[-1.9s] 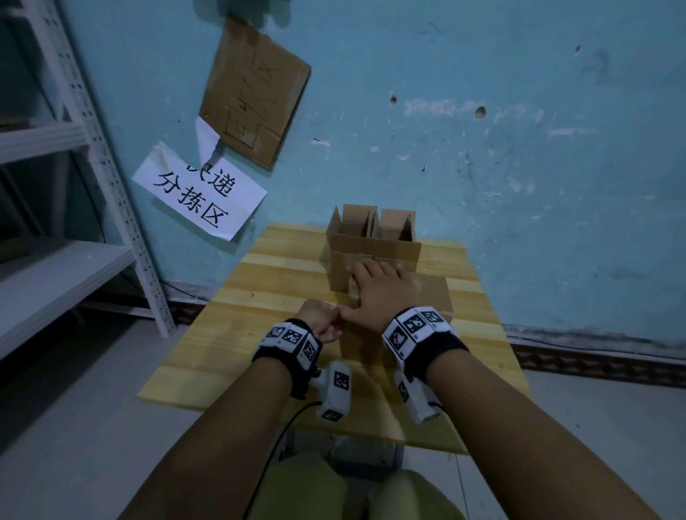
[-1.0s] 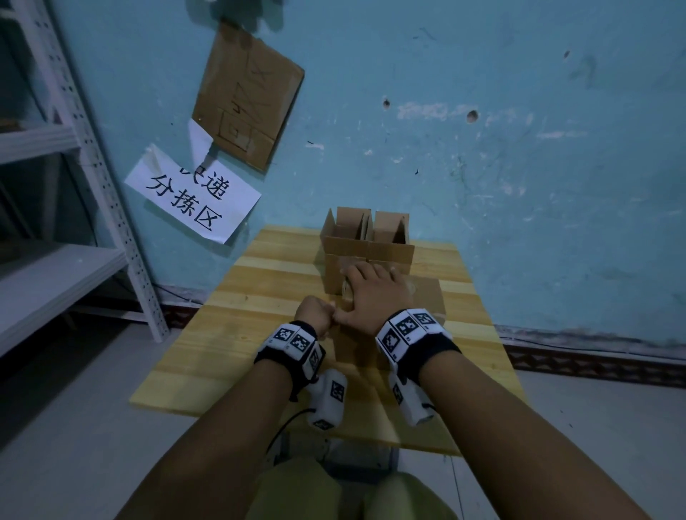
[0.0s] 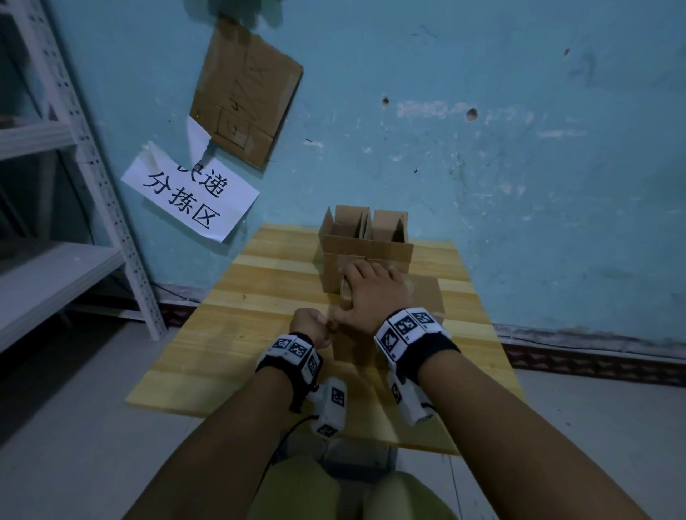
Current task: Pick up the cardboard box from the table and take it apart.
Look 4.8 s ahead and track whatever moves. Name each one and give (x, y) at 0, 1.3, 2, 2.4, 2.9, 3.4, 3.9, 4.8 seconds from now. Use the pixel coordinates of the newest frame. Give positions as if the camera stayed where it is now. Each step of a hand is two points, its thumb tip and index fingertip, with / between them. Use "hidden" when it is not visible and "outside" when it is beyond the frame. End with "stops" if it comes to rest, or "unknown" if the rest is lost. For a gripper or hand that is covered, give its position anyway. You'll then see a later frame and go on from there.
brown cardboard box: (389, 318) (389, 318) (390, 319) (375, 308) (388, 311) (397, 308) stops
left hand: (313, 334)/(325, 326) (329, 335)/(329, 341) (330, 335)/(328, 344) (330, 298)/(330, 297) (350, 273)/(347, 275) (363, 274)/(362, 278) (348, 278)/(348, 277) (376, 282)/(357, 272)
right hand: (330, 310)/(342, 267) (332, 309)/(341, 268) (334, 314)/(341, 268) (357, 304)/(368, 250) (393, 299)/(419, 259) (356, 314)/(380, 267) stops

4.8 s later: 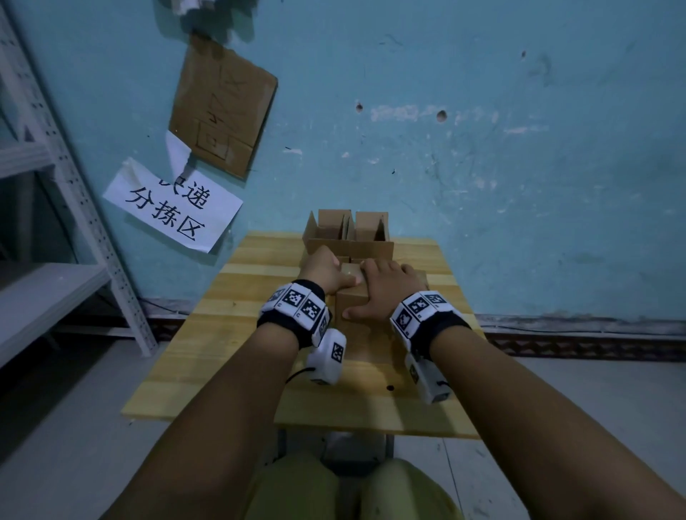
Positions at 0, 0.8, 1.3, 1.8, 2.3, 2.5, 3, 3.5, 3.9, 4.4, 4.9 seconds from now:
left hand: (359, 279)/(340, 271) (330, 277)/(333, 289) (334, 283)/(329, 281) (330, 280)/(332, 281) (332, 283)/(336, 288) (326, 295)/(332, 291) (329, 292)/(328, 304) (293, 291)/(298, 296) (291, 305)/(281, 312) (293, 317)/(282, 322) (272, 317)/(273, 311)

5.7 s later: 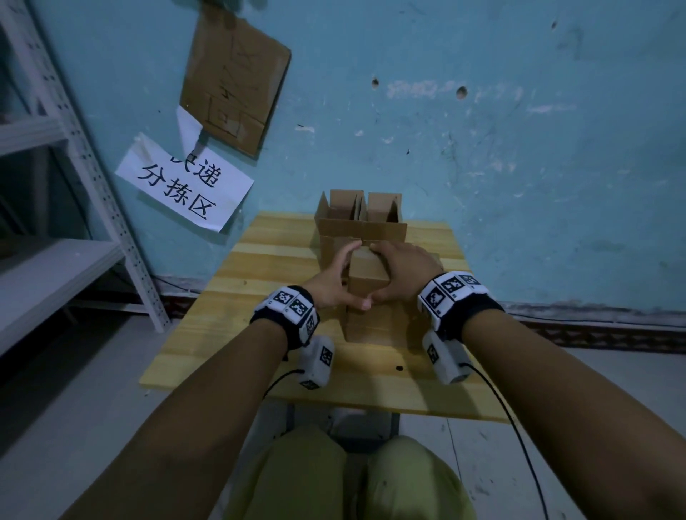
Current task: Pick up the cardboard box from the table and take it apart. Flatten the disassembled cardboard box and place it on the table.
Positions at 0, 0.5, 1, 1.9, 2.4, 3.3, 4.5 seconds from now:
brown cardboard box: (389, 295) (394, 299) (395, 300) (395, 293) (398, 290) (398, 287) (379, 308)
left hand: (370, 310)/(359, 245) (370, 311)/(360, 249) (367, 309)/(358, 249) (368, 311)/(379, 249) (360, 311)/(385, 251) (368, 283)/(331, 233) (343, 285)/(314, 268)
right hand: (365, 298)/(370, 242) (398, 284)/(410, 263) (414, 256)/(416, 278) (400, 277)/(412, 239) (441, 253)/(421, 245) (450, 226)/(432, 226) (417, 301)/(434, 292)

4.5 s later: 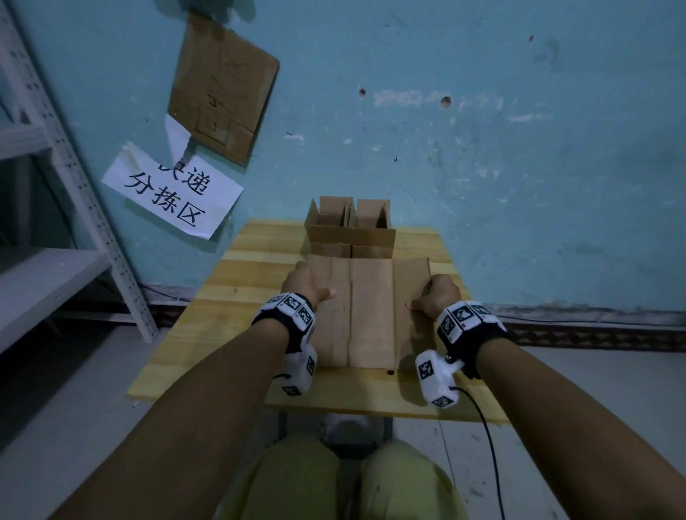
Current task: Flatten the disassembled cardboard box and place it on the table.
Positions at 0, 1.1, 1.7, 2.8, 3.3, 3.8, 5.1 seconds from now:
brown cardboard box: (369, 313) (381, 330) stops
small brown cardboard box: (373, 234) (369, 235) (406, 207) (391, 272) (399, 281) (391, 277) (389, 270)
left hand: (334, 291)/(304, 275) (333, 250)/(337, 246) (388, 260)/(369, 203) (380, 250)/(379, 254) (374, 248)/(375, 252) (372, 253)/(369, 262) (379, 239)/(371, 245)
right hand: (406, 306)/(423, 296) (389, 239)/(375, 216) (437, 177)/(438, 185) (367, 286)/(382, 248) (368, 287)/(381, 248) (367, 286)/(384, 238) (368, 285)/(382, 240)

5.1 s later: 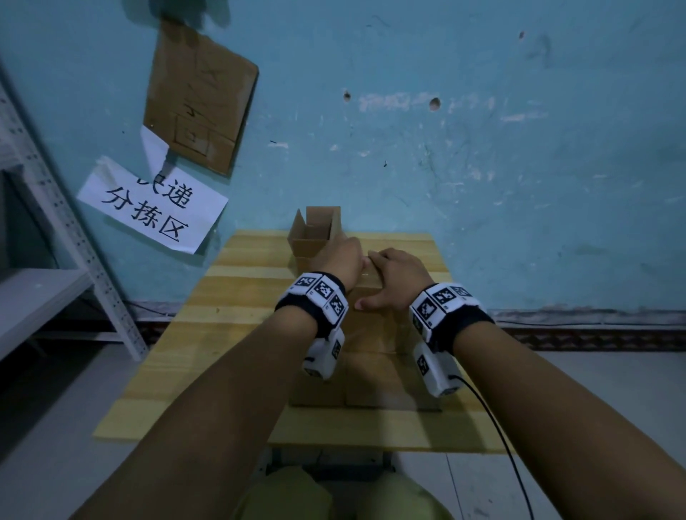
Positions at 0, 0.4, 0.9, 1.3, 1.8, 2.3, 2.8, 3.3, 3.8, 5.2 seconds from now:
left hand: (365, 254)/(357, 261) (368, 248)/(361, 253) (368, 250)/(361, 255) (366, 248)/(361, 255) (353, 249)/(349, 253) (356, 254)/(350, 260) (351, 258)/(352, 259) (355, 253)/(354, 257) (349, 252)/(340, 255) (363, 268)/(365, 263)

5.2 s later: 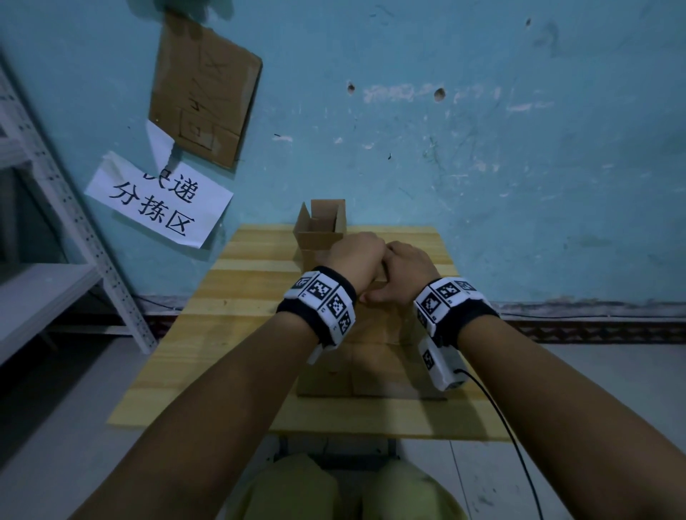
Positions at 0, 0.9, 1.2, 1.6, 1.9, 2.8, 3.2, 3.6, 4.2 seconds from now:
left hand: (369, 259)/(371, 255) (366, 256)/(363, 259) (357, 262)/(353, 268) (370, 261)/(369, 260) stops

